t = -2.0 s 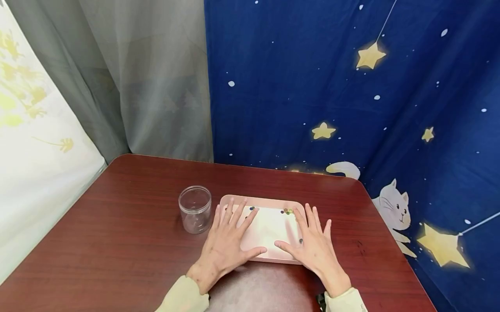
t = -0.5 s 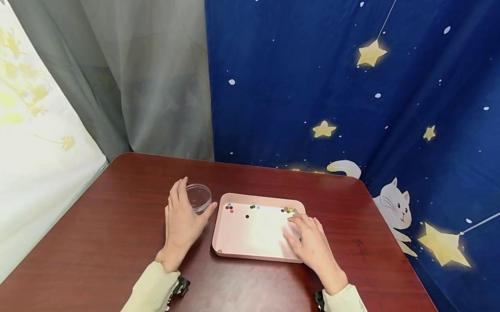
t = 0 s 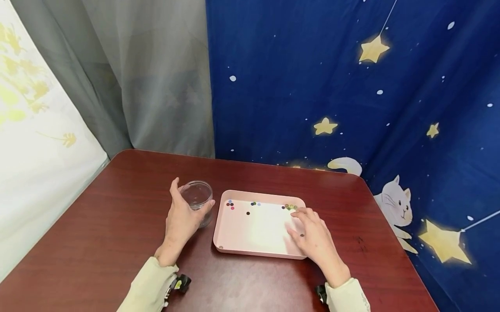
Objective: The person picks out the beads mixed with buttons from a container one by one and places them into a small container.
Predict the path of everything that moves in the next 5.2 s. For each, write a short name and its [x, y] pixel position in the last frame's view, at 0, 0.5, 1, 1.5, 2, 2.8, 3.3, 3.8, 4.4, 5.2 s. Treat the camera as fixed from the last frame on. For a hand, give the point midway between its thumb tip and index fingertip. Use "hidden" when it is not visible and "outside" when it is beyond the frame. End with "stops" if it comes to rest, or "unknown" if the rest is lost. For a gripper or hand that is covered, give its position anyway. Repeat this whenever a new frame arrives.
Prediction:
right hand: [285, 223] [283, 222] [262, 224] [252, 231] [239, 236] [229, 243] [225, 244] [223, 245] [216, 246] [214, 246]

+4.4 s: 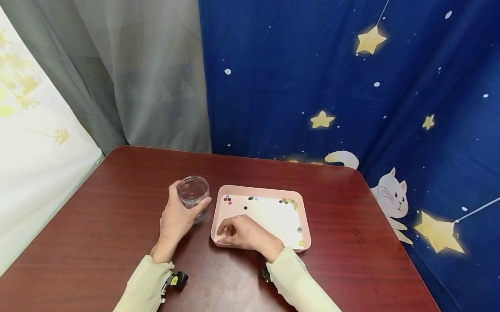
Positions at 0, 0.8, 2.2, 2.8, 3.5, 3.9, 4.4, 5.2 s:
small brownish-pink bead: hidden hidden [225, 214] [224, 198] [218, 189] [211, 188] [204, 188] [196, 189]
right hand: [213, 241] [212, 242] [220, 217] [220, 200] [213, 190] [206, 189] [199, 190] [191, 191]

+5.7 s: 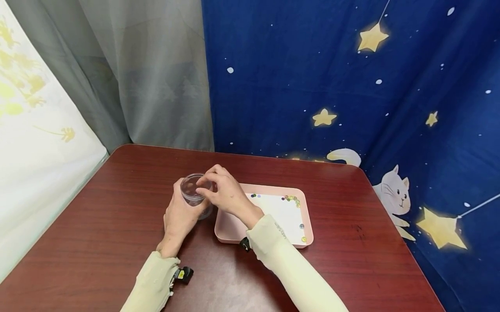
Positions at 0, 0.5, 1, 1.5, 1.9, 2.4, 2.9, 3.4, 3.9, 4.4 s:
right hand: [192, 189] [195, 189] [203, 187] [213, 190] [216, 197] [217, 205] [218, 219] [218, 226] [220, 228] [221, 235]

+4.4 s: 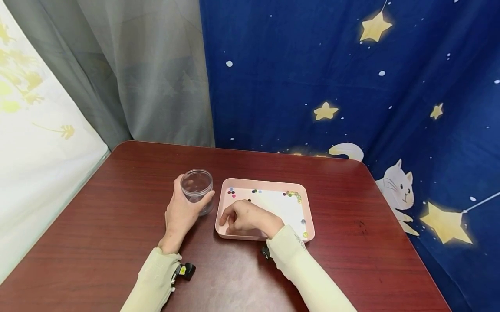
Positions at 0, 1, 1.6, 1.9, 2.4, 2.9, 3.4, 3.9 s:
right hand: [222, 231] [224, 232] [218, 232] [218, 233] [221, 233] [230, 234] [240, 234] [254, 235]

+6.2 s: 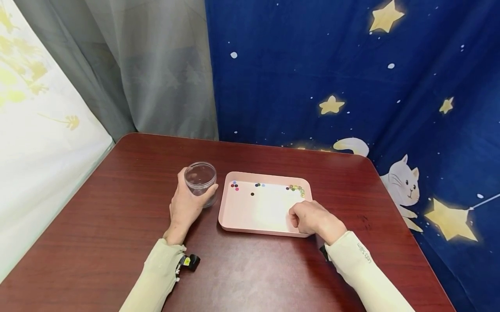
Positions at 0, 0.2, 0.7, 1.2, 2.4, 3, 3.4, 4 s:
small yellow bead: hidden hidden hidden hidden hidden [264, 185] [258, 184] [249, 181]
right hand: [299, 226] [301, 226] [301, 223] [296, 214] [272, 194] [261, 186] [254, 185] [244, 182]

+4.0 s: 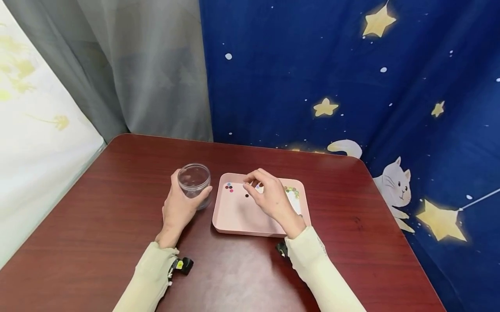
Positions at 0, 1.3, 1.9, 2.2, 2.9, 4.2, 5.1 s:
small yellow bead: [244, 183] [218, 178] [209, 176] [207, 177] [200, 178] [190, 194] hidden
right hand: [239, 185] [213, 179] [204, 177] [201, 177] [194, 179] [201, 181] [224, 186]

